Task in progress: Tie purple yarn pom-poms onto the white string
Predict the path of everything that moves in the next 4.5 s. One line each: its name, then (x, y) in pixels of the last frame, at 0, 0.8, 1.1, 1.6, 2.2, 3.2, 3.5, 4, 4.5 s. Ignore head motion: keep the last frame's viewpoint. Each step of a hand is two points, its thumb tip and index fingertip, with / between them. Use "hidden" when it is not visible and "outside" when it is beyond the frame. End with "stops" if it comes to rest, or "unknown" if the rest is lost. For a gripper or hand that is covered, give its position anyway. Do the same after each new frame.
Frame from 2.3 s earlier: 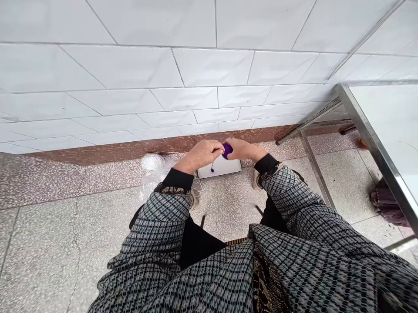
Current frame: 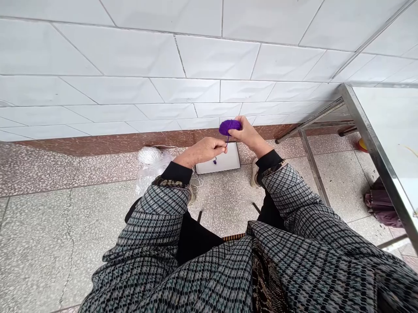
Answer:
purple yarn ball: (229, 128) (231, 128) (225, 148) (228, 136) (230, 127) (226, 148) (229, 127) (223, 154) hidden
small purple yarn bundle: (215, 162) (209, 168) (207, 169) (216, 166) hidden (217, 166) (217, 166) (215, 170) (211, 165)
left hand: (223, 150)/(224, 155) (224, 152)/(225, 157) (216, 139)/(218, 144) (223, 152)/(224, 157) (224, 151)/(224, 156) (218, 140)/(220, 144) (220, 144)/(220, 148) (218, 140)/(219, 144) (223, 148)/(224, 152)
right hand: (226, 132)/(233, 123) (227, 131)/(235, 123) (227, 154)/(222, 142) (227, 142)/(230, 132) (228, 133)/(235, 124) (230, 153)/(225, 142) (228, 136)/(226, 123) (227, 157)/(223, 148) unknown

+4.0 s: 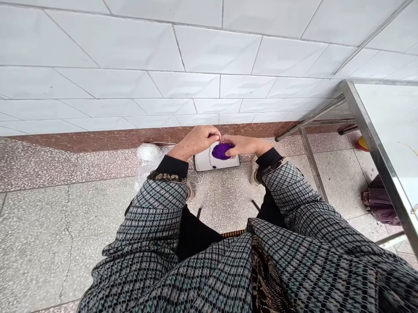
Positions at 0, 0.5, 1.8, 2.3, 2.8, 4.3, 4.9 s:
purple yarn ball: (223, 151) hidden (231, 127) (225, 151) (228, 135) (230, 130) (230, 132)
left hand: (218, 137)/(219, 141) (223, 145)/(224, 150) (217, 134)/(218, 139) (218, 136)/(220, 140) (224, 145)/(225, 150) (222, 143)/(220, 148) (223, 133)/(224, 137)

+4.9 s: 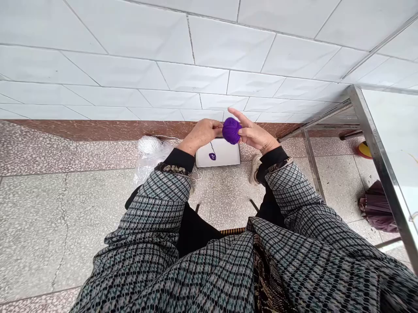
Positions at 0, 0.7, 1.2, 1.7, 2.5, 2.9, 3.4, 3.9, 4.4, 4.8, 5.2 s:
purple yarn ball: (232, 130) (228, 134) (225, 143) (234, 128) (229, 141) (236, 118) (229, 141) (236, 128) (240, 114) (238, 123) (232, 152)
small purple yarn bundle: (212, 156) (219, 162) (214, 162) (216, 159) (213, 167) (215, 172) (220, 167) (215, 156) (212, 154) (214, 149) (215, 147)
left hand: (225, 131)/(226, 135) (220, 127)/(220, 132) (222, 132)/(222, 136) (225, 139)/(226, 144) (221, 134)/(223, 139) (225, 143)/(225, 147) (221, 132)/(222, 135) (226, 141)/(227, 146) (227, 144)/(227, 149) (222, 136)/(223, 141) (222, 141)/(222, 145)
right hand: (232, 132)/(225, 117) (228, 141)/(226, 126) (230, 149)/(225, 136) (233, 137)/(234, 125) (232, 147)/(228, 136) (233, 121)/(235, 118) (232, 146)/(227, 135) (231, 133)/(236, 122) (235, 122)/(239, 113) (237, 127)/(233, 118) (236, 156)/(229, 144)

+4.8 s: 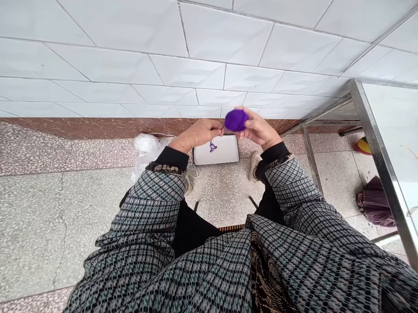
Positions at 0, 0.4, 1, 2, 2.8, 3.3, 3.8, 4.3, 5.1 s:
purple yarn ball: (236, 120) (231, 150) (267, 89) (224, 145) (199, 144) stops
small purple yarn bundle: (213, 147) (213, 145) (209, 150) hidden hidden (209, 150) (217, 154) (222, 159) (227, 158)
left hand: (221, 133)/(221, 138) (220, 138)/(221, 142) (214, 145)/(212, 150) (185, 145)/(184, 155) (208, 153)/(206, 159) (206, 160)/(214, 152) (211, 162)/(220, 157) (216, 162)/(223, 161) (215, 151)/(212, 156)
right hand: (235, 124)/(232, 115) (235, 153)/(227, 141) (274, 83)/(260, 81) (225, 139)/(222, 142) (212, 143)/(213, 144) (216, 142)/(210, 153) (215, 144)/(214, 152) (217, 148)/(218, 150) (216, 153)/(219, 157)

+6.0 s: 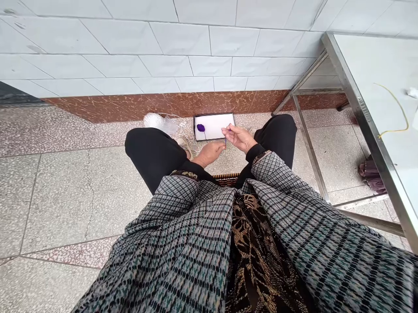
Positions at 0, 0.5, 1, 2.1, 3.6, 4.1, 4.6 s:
small purple yarn bundle: (228, 131) (225, 147) hidden (228, 133) (225, 148) (224, 147) (224, 143)
left hand: (223, 147)/(224, 151) (215, 139)/(216, 144) (223, 150)/(223, 154) (223, 152)/(222, 156) (217, 142)/(219, 146) (220, 147)/(222, 150) (223, 153)/(224, 157)
right hand: (227, 125)/(227, 128) (217, 139)/(220, 144) unknown

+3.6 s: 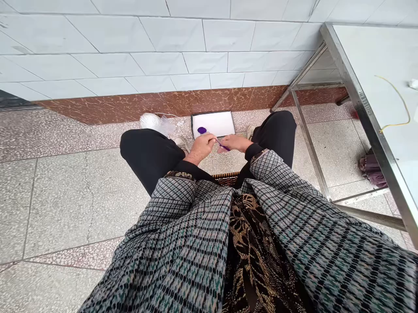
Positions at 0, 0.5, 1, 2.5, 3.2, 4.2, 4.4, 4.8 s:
small purple yarn bundle: (224, 147) (222, 146) (222, 141) (224, 147) (223, 137) (211, 72) (209, 76) (204, 79)
left hand: (215, 141)/(217, 144) (218, 145)/(220, 149) (222, 151)/(223, 155) (215, 142)/(218, 145) (214, 132)/(214, 136) (212, 71)/(212, 80) (211, 80)/(208, 86) (201, 79)/(200, 79)
right hand: (218, 143)/(222, 145) (218, 142)/(223, 145) (219, 140)/(223, 143) (217, 142)/(221, 145) (216, 132)/(219, 136) (203, 63)/(207, 71) (206, 66)/(209, 73) (212, 86)/(210, 88)

